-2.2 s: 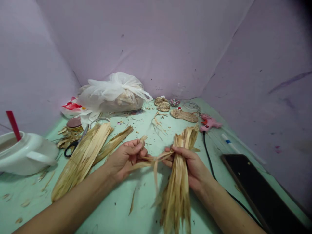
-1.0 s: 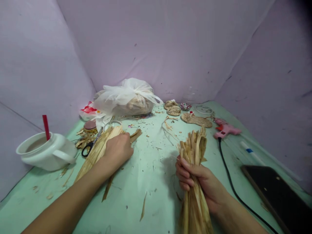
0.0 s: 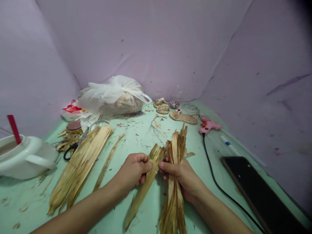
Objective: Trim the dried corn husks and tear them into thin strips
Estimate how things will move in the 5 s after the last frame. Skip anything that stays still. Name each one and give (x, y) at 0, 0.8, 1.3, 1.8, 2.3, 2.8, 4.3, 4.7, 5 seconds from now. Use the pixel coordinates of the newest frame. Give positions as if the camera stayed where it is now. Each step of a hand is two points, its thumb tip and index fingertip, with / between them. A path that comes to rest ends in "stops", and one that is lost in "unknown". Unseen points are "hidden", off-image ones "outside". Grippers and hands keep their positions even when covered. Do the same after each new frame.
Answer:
bundle of corn husk strips: (175, 181) (176, 181) (177, 181) (210, 171) (171, 182) (170, 182) (176, 184) (174, 184) (173, 184)
greenish-brown corn husk: (146, 182) (155, 186) (148, 177) (131, 155) (152, 177) (151, 179) (155, 181) stops
left hand: (156, 163)/(150, 170) (159, 164)/(153, 166) (155, 158)/(150, 161) (137, 146)/(133, 148) (161, 175)/(152, 178) (160, 172)/(151, 175) (158, 168)/(151, 177) stops
right hand: (158, 163)/(164, 162) (159, 164)/(159, 158) (161, 161)/(167, 159) (205, 145)/(206, 140) (157, 170)/(152, 162) (155, 172)/(151, 164) (156, 162)/(161, 167) (155, 167)/(158, 166) (155, 167)/(156, 168)

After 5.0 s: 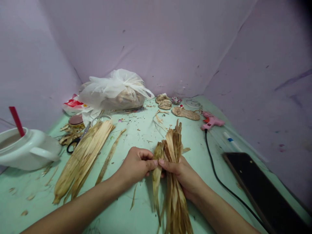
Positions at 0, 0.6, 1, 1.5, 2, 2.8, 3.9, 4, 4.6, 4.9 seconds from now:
bundle of corn husk strips: (175, 177) (178, 175) (184, 170) (181, 172) (173, 175) (179, 175) (177, 172) (180, 170) (178, 168) (178, 173)
greenish-brown corn husk: (157, 174) (151, 162) (115, 155) (105, 165) hidden hidden hidden hidden hidden hidden
long narrow corn husk: (109, 157) (109, 157) (118, 162) (130, 169) (142, 176) (141, 174) hidden hidden hidden hidden
wide pale corn husk: hidden hidden hidden hidden hidden (100, 146) (100, 146) (93, 154) (79, 140) (143, 174)
left hand: (160, 163)/(153, 170) (153, 150)/(147, 155) (135, 135)/(128, 138) (115, 143)/(112, 146) (154, 155)/(149, 160) (147, 146)/(144, 150) (133, 145)/(131, 150) (117, 137)/(109, 142) (81, 117)/(78, 121) (148, 148)/(139, 149)
right hand: (157, 160)/(158, 162) (167, 150)/(166, 154) (173, 144)/(177, 148) (167, 149)/(174, 152) (162, 156)/(161, 151) (166, 152)/(171, 158) (165, 153)/(165, 156) (168, 152)/(168, 156) (165, 151)/(170, 161) (166, 152)/(167, 153)

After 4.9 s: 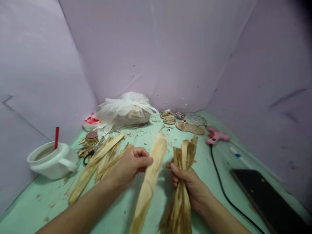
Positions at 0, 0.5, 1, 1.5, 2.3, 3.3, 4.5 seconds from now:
bundle of corn husk strips: (182, 187) (182, 193) (184, 189) (208, 166) (196, 174) (184, 188) (183, 187)
wide pale corn husk: (150, 182) (162, 196) (169, 191) (190, 160) (177, 171) (158, 189) (165, 189)
left hand: (154, 160)/(147, 161) (174, 168)/(172, 168) (186, 178)/(182, 177) (130, 201)/(130, 209) unknown
right hand: (170, 165)/(172, 166) (167, 168)/(170, 169) (176, 159)/(179, 165) (199, 146)/(205, 154) (190, 150)/(194, 158) (169, 164)/(171, 165) (170, 163)/(177, 171)

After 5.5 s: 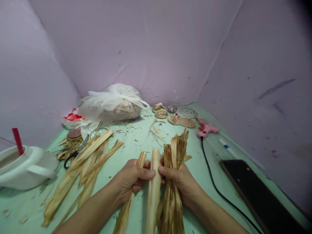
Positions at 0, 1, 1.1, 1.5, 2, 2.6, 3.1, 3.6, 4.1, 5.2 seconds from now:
bundle of corn husk strips: (173, 185) (170, 183) (171, 183) (193, 175) (175, 187) (171, 187) (182, 185) (222, 178) (174, 187) (173, 191)
wide pale corn husk: (154, 192) (153, 191) (152, 189) (140, 178) (156, 196) (154, 198) (157, 195) (113, 174) (149, 194) (153, 198)
long cream-yellow corn husk: (130, 198) (134, 195) (133, 194) (112, 188) (131, 198) (131, 201) (129, 195) (108, 190) (133, 199) (135, 202)
left hand: (158, 171)/(155, 167) (163, 175)/(153, 178) (160, 172)/(153, 174) (141, 157)/(133, 158) (159, 183)/(157, 174) (162, 176)/(157, 179) (152, 166)/(147, 166) (137, 154)/(131, 153) (162, 176)/(155, 174) (157, 173)/(153, 174)
right hand: (159, 168)/(161, 164) (157, 176)/(155, 169) (160, 172)/(159, 168) (182, 160)/(179, 155) (154, 174)/(157, 174) (157, 178)/(158, 176) (171, 167)/(169, 160) (214, 156)/(206, 143) (159, 168)/(159, 166) (156, 174)/(157, 172)

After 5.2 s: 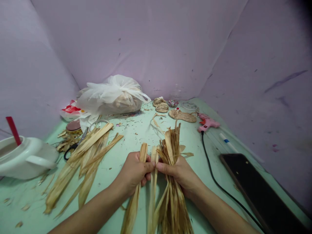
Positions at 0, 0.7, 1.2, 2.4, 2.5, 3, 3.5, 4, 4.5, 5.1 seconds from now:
bundle of corn husk strips: (173, 182) (172, 184) (175, 182) (180, 179) (176, 180) (174, 181) (174, 181) (171, 181) (173, 180) (171, 182)
wide pale corn husk: (153, 189) (152, 191) (150, 183) hidden hidden hidden hidden hidden hidden hidden
long cream-yellow corn husk: (135, 192) (133, 196) (134, 190) (140, 187) (142, 188) (151, 192) (149, 190) (154, 193) stops
left hand: (157, 165)/(153, 166) (162, 167)/(157, 173) (154, 157)/(149, 157) (155, 155)/(155, 152) (156, 156)/(158, 155) (162, 164)/(156, 168) (158, 159)/(150, 164) (163, 167)/(168, 167) (162, 166)/(155, 166) (164, 165)/(162, 168)
right hand: (157, 166)/(157, 164) (154, 169)/(157, 167) (164, 162)/(163, 160) (165, 151)/(169, 157) (161, 156)/(167, 163) (158, 161)/(163, 162) (160, 159)/(164, 158) (158, 161)/(160, 161) (158, 166)/(157, 157) (162, 169)/(161, 164)

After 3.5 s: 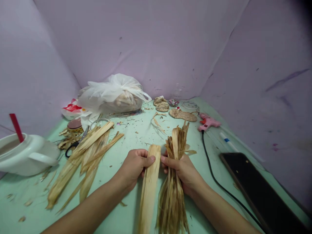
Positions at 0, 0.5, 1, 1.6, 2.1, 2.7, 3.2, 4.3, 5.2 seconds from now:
bundle of corn husk strips: (174, 178) (171, 178) (173, 178) (171, 180) (189, 174) (172, 179) (172, 179) (182, 174) (169, 177)
long cream-yellow corn husk: (149, 187) (154, 190) (153, 187) (154, 189) (123, 167) (145, 186) (155, 188) (132, 165) (153, 180)
left hand: (158, 157)/(150, 162) (163, 165)/(168, 165) (162, 164)/(155, 164) (164, 163)/(162, 166) (132, 144)/(126, 144) (160, 166)/(163, 156) (157, 167)/(156, 170) (135, 139)/(131, 141) (158, 159)/(154, 160)
right hand: (160, 157)/(164, 157) (158, 159)/(160, 159) (158, 164)/(157, 155) (162, 166)/(161, 161) (181, 160)/(181, 152) (157, 161)/(157, 160) (158, 167)/(160, 162) (171, 150)/(173, 147) (157, 159)/(152, 160)

